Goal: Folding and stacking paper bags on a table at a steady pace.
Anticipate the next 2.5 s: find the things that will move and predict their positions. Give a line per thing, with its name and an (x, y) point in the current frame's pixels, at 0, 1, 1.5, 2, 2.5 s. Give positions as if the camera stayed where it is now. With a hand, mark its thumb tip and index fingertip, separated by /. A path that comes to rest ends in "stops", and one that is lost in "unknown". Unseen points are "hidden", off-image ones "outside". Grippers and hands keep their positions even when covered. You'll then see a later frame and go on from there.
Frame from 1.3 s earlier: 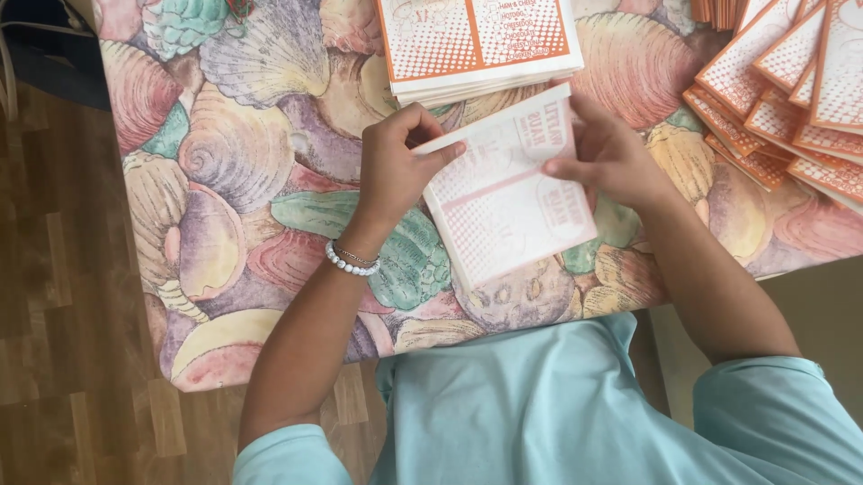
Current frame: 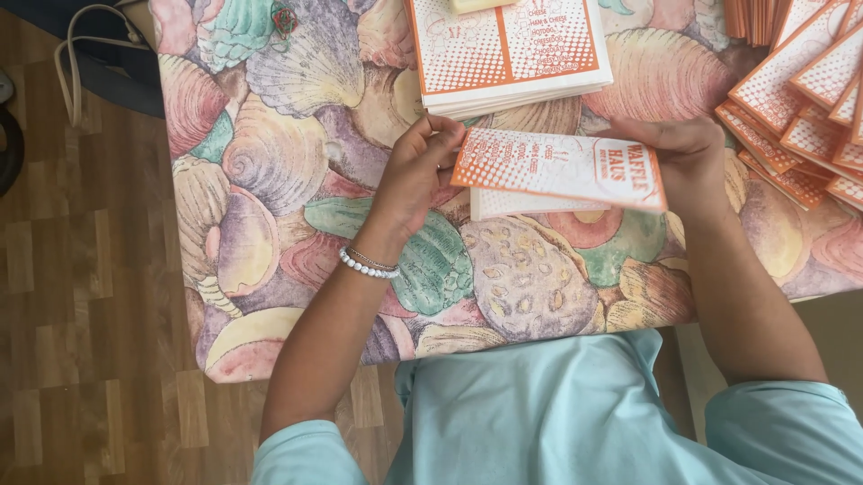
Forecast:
orange and white printed paper bag: (560, 171) (528, 126) (563, 104) (542, 109) (533, 116)
left hand: (461, 130)/(458, 135) (535, 98)/(538, 31) (483, 93)/(480, 62) (484, 96)/(481, 60) (477, 88)/(473, 71)
right hand: (614, 168)/(615, 125) (525, 126)/(543, 30) (559, 93)/outside (563, 78)/(598, 47) (555, 80)/(588, 58)

